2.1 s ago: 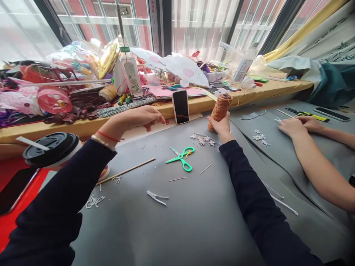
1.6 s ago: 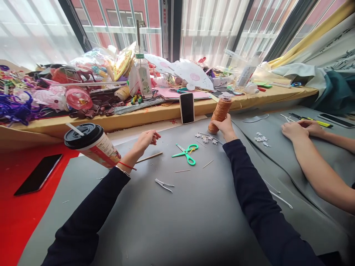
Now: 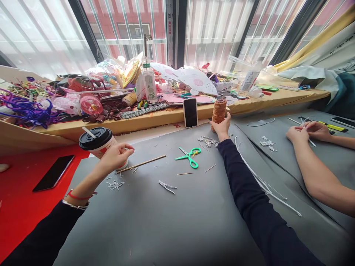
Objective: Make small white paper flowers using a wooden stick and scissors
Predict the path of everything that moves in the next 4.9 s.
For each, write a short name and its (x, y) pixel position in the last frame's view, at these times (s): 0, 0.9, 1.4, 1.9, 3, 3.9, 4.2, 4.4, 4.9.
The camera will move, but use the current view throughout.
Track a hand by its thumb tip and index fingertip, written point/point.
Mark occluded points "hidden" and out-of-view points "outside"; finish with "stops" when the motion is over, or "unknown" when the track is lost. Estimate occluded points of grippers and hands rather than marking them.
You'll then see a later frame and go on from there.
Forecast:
green scissors: (189, 156) (189, 156) (184, 156) (198, 156) (154, 174) (185, 144) stops
small folded white paper strip: (168, 186) (168, 186) (168, 186) (168, 186) (168, 186) (168, 186) (168, 186) (168, 186) (167, 176)
right hand: (212, 122)/(228, 113) (203, 144)/(207, 133) (190, 160)/(192, 157) (204, 166)/(204, 157) (144, 185)/(154, 185) (185, 146)/(183, 143) (152, 177)/(154, 175) (163, 164)/(164, 164) (162, 174)/(160, 169)

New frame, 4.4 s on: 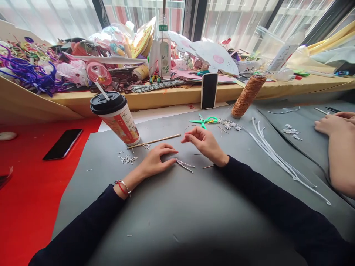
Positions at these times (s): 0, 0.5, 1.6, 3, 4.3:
small folded white paper strip: (185, 165) (184, 153) (179, 147) (182, 152) (181, 153)
left hand: (177, 159)/(181, 153) (180, 150)/(181, 149) (177, 141)/(179, 142) (183, 146)/(179, 136) (185, 147)/(179, 146)
right hand: (186, 136)/(186, 138) (182, 148)/(178, 144) (182, 149)/(180, 150) (190, 138)/(190, 141) (187, 147)/(180, 145)

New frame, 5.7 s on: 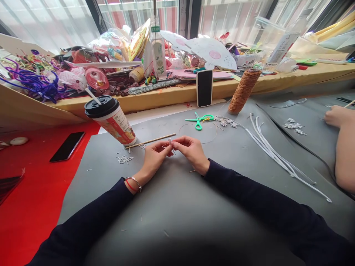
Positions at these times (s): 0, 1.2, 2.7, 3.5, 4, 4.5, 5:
small folded white paper strip: (172, 146) (169, 143) (167, 149) (167, 157) (169, 158) (169, 158) (172, 154)
left hand: (175, 146)/(174, 144) (168, 141)/(171, 137) (168, 145)/(169, 141) (169, 149)/(167, 150) (171, 148)/(171, 151) (171, 150)/(171, 151) (171, 149)/(169, 147)
right hand: (174, 142)/(173, 143) (173, 142)/(171, 141) (172, 143)/(169, 141) (168, 148)/(165, 149) (170, 148)/(169, 149) (172, 148)/(168, 150) (172, 148)/(171, 148)

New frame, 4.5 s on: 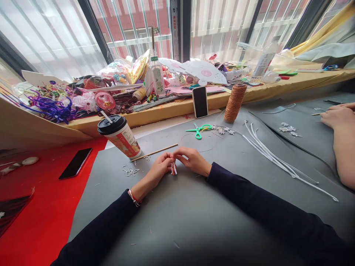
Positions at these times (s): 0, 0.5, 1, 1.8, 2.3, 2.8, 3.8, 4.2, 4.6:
small folded white paper strip: (174, 167) (176, 163) (178, 162) (175, 160) (178, 161) (172, 159) stops
left hand: (176, 159)/(175, 160) (175, 158)/(173, 156) (173, 156)/(177, 157) (173, 157)/(176, 158) (172, 158)/(174, 159) (169, 154)/(172, 156) (170, 154)/(174, 153) (172, 155)/(176, 156) (172, 155)/(177, 157)
right hand: (176, 157)/(173, 159) (176, 157)/(175, 157) (180, 158)/(174, 157) (178, 161)/(175, 161) (181, 157)/(179, 159) (173, 161)/(174, 152) (173, 159)/(172, 168) (173, 159)/(175, 171) (175, 158)/(176, 171)

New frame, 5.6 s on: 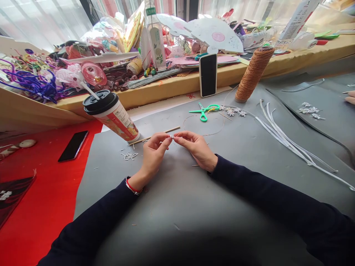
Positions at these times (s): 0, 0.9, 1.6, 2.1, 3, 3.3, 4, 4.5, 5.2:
small folded white paper strip: (172, 137) (172, 154) (168, 147) (169, 153) (169, 152) (168, 151) (168, 152) (168, 153) (168, 157)
left hand: (171, 139)/(172, 138) (171, 155)/(173, 154) (167, 147)/(168, 145) (168, 152)/(167, 154) (168, 150)/(167, 149) (167, 149)/(166, 148) (167, 150)/(167, 149) (167, 151)/(168, 152) (168, 155)/(168, 154)
right hand: (177, 139)/(174, 137) (176, 154)/(171, 154) (171, 145)/(169, 143) (172, 152)/(167, 150) (170, 149)/(168, 143) (169, 149)/(167, 146) (170, 150)/(167, 148) (170, 151)/(167, 151) (171, 153)/(167, 155)

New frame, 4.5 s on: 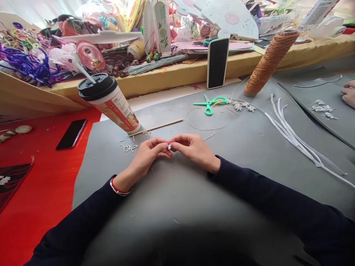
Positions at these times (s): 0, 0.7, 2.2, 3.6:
left hand: (169, 144)/(170, 145) (170, 149)/(170, 147) (163, 149)/(165, 149) (164, 156)/(166, 151)
right hand: (172, 145)/(169, 145) (174, 147)/(169, 149) (168, 149)/(163, 150) (169, 150)/(168, 144)

